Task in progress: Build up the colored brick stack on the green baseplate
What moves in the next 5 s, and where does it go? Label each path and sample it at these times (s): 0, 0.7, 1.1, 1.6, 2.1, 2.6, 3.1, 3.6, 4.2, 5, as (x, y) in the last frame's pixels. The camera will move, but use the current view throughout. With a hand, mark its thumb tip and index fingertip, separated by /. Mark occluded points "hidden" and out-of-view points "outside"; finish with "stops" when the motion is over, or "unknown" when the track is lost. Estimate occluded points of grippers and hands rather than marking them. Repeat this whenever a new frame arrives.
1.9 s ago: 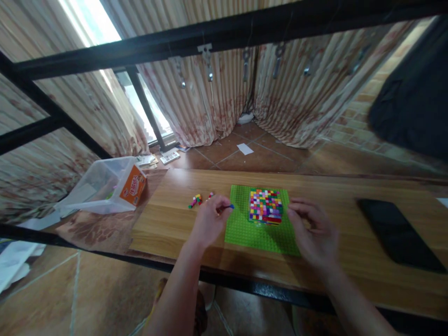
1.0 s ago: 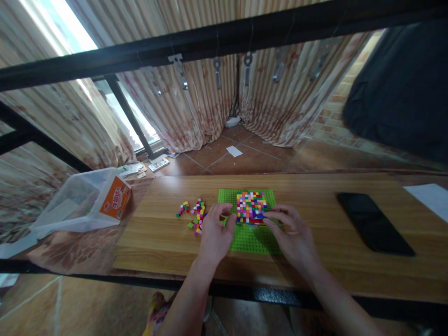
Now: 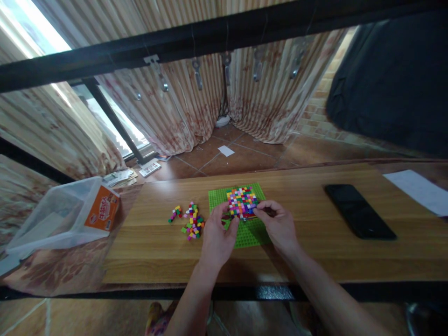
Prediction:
left hand: (234, 218)/(233, 205) (233, 218)/(233, 205) (233, 218)/(232, 205) (233, 218)/(233, 204) (233, 218)/(233, 204) (233, 218)/(232, 204) (235, 220)/(236, 204) (235, 222)/(236, 204) (235, 224)/(237, 206) (212, 226)/(216, 210)
right hand: (254, 208)/(258, 209) (253, 214)/(253, 210) (254, 213)/(253, 213) (254, 213)/(252, 212) (254, 209)/(251, 210) (255, 208)/(254, 205) (252, 205)/(255, 200) (253, 206)/(254, 200) (258, 214)/(257, 209) (259, 210)/(260, 205)

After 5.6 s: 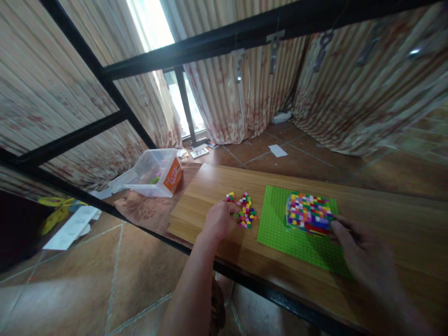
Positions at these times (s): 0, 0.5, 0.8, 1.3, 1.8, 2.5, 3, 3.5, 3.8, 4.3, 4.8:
small green brick: hidden (299, 236) (312, 249) (338, 230) (331, 226) (322, 229) (332, 225) (326, 226) (327, 226) (329, 221) (329, 221)
left hand: (234, 218)/(241, 220) (295, 244)/(296, 244) (318, 254)/(314, 251) (304, 229)/(299, 226) (292, 218)/(288, 216) (291, 221)/(289, 218) (288, 220)/(288, 219) (291, 225)/(296, 217) (292, 228)/(299, 219) (278, 218)/(286, 216) (245, 218)/(245, 221)
right hand: (333, 223)/(329, 219) (312, 252)/(304, 241) (316, 252)/(307, 250) (345, 233)/(340, 232) (338, 228)/(331, 228) (326, 226)/(325, 231) (337, 224)/(327, 230) (328, 223)/(325, 223) (328, 223)/(327, 224) (331, 226)/(328, 228) (334, 226)/(330, 227)

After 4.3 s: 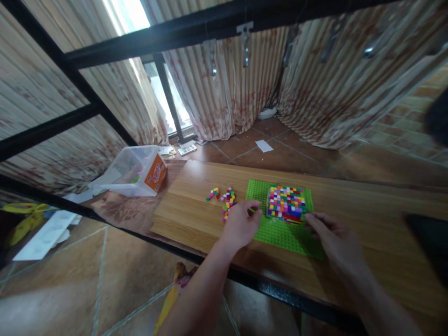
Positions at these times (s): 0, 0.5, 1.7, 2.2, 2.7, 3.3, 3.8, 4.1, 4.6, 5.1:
small pink brick: hidden hidden (266, 209) (287, 224) (300, 220) (309, 220) (294, 215) stops
small lime-green brick: hidden hidden (263, 204) (285, 219) (279, 220) (281, 228) (289, 237) (295, 241) stops
left hand: (258, 211)/(266, 209) (228, 213)/(228, 216) (269, 207)/(262, 202) (295, 226)/(289, 220) (289, 226)/(283, 220) (285, 234)/(287, 225) (291, 243)/(299, 224) (296, 247)/(302, 218) stops
right hand: (305, 215)/(303, 218) (308, 215)/(305, 217) (295, 221)/(292, 217) (286, 226)/(284, 226) (298, 223)/(295, 220) (310, 220)/(307, 215) (298, 218)/(293, 216) (300, 216)/(297, 215) stops

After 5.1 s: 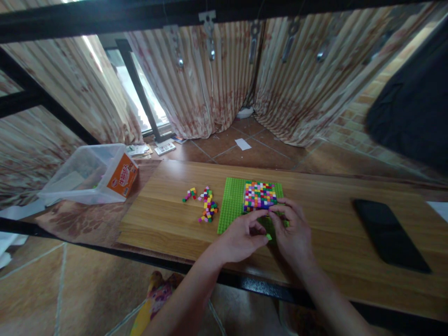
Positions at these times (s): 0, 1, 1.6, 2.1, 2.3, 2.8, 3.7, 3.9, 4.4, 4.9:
small lime-green brick: (269, 237) (272, 237) (276, 242) (258, 217) (258, 217) (273, 207) (265, 203) (266, 202) hidden hidden
left hand: (268, 243)/(273, 213) (273, 242)/(275, 213) (275, 246)/(287, 236) (261, 221)/(259, 207) (259, 222)/(261, 208) (243, 208)/(243, 198) (248, 215)/(252, 197) (249, 215)/(252, 197) (247, 214)/(249, 195) (251, 218)/(251, 197)
right hand: (272, 212)/(269, 211) (274, 209)/(275, 209) (274, 208)/(273, 209) (268, 216)/(261, 209) (262, 221)/(255, 218) (274, 209)/(270, 207) (266, 205)/(270, 201) (266, 205)/(270, 200) (266, 205)/(272, 193) (276, 205)/(273, 202)

